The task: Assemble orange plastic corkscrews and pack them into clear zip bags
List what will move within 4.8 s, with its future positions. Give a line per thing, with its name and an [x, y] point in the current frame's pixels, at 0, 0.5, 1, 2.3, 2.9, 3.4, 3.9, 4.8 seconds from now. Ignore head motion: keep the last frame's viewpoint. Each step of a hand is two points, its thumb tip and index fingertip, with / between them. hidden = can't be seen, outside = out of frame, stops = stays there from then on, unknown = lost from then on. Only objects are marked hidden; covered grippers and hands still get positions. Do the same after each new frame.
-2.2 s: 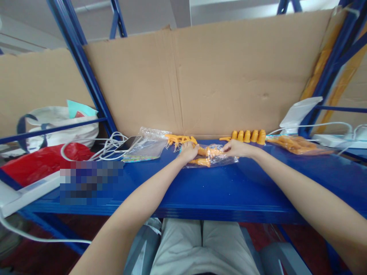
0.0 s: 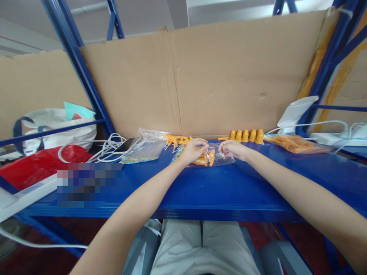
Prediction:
assembled orange corkscrew: [224, 139] [224, 139] [229, 141] hidden [218, 151] [214, 153] [221, 156] [212, 153]
right hand: [220, 152]/[218, 151] [222, 150]/[219, 152] [231, 147]/[227, 143] unknown

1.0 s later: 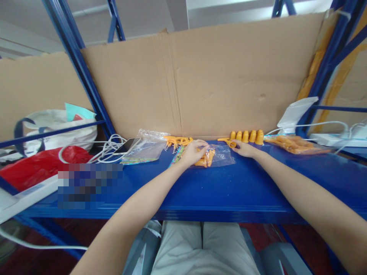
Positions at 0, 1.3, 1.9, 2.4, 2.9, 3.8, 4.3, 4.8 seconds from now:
assembled orange corkscrew: [229, 142] hidden [218, 152] [214, 154] [221, 157] [212, 154] [209, 156] [209, 156]

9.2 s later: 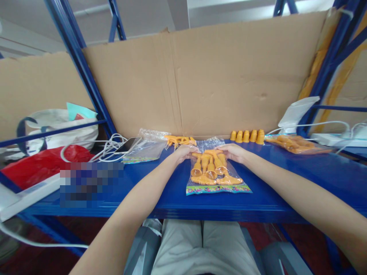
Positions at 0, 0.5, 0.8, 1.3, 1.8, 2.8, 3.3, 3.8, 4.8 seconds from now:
clear zip bag with colorful header: [214, 169] [214, 169] [213, 170] [213, 168] [213, 168] [208, 168] [197, 164] [191, 164] [195, 169]
left hand: [198, 149]/[198, 150] [198, 151]/[198, 149] [197, 152]/[198, 148] [192, 153]/[198, 152] [199, 153]/[199, 158] [202, 153]/[207, 154] [198, 143]/[197, 148] unknown
right hand: [217, 149]/[215, 148] [216, 150]/[217, 148] [218, 151]/[216, 148] [223, 150]/[222, 152] [218, 148]/[220, 153] [216, 151]/[207, 152] [209, 152]/[203, 153] [205, 159]/[197, 153] [204, 150]/[207, 157]

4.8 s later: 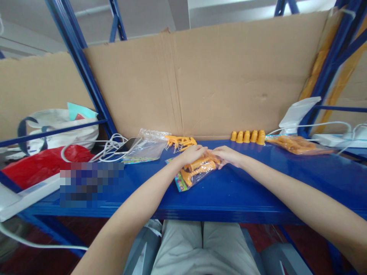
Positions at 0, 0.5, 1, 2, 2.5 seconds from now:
clear zip bag with colorful header: [195, 170] [197, 171] [200, 169] [210, 152] [212, 148]
left hand: [205, 147]/[205, 154] [208, 147]/[211, 155] [208, 145]/[212, 154] [200, 140]/[203, 144] [220, 159]/[226, 155]
right hand: [205, 151]/[208, 158] [203, 154]/[210, 160] [208, 147]/[206, 152] [214, 145]/[213, 143] [217, 148]/[216, 146]

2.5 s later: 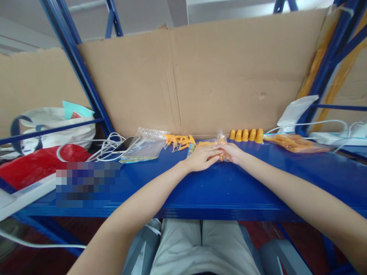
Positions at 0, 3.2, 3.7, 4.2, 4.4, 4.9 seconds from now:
clear zip bag with colorful header: [211, 147] hidden [289, 138] [288, 138] [288, 138] [284, 137]
left hand: [219, 158]/[225, 153] [221, 165]/[223, 163] [221, 165]/[223, 163] [221, 165]/[223, 163] [221, 165]/[223, 163] [206, 153]/[209, 150]

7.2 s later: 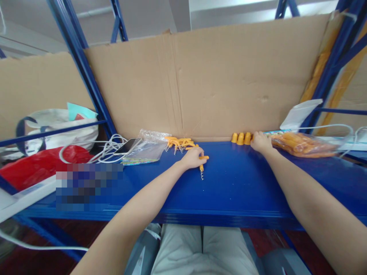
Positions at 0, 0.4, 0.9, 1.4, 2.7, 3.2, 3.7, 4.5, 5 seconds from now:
orange corkscrew handle with metal spiral: [202, 164] [199, 163] [199, 163] [200, 162] [203, 162] [204, 153] [205, 152] [207, 150] [208, 151]
orange plastic corkscrew sleeve: [253, 139] [254, 139] [255, 138] [250, 143] [230, 148] [230, 149] [227, 149] [226, 147] [221, 150]
left hand: [205, 159]/[202, 159] [198, 157]/[196, 157] [198, 157]/[196, 158] [198, 154]/[195, 155] [199, 151]/[196, 153] [200, 155]/[198, 152] [201, 154]/[198, 151] [203, 153]/[200, 149] [204, 153]/[203, 150]
right hand: [253, 139]/[253, 136] [253, 137]/[251, 135] [256, 140]/[254, 138] [251, 137]/[250, 137] [225, 151]/[229, 151] [231, 152]/[226, 148] [228, 152]/[224, 146] [226, 150]/[223, 147] [221, 150]/[216, 145]

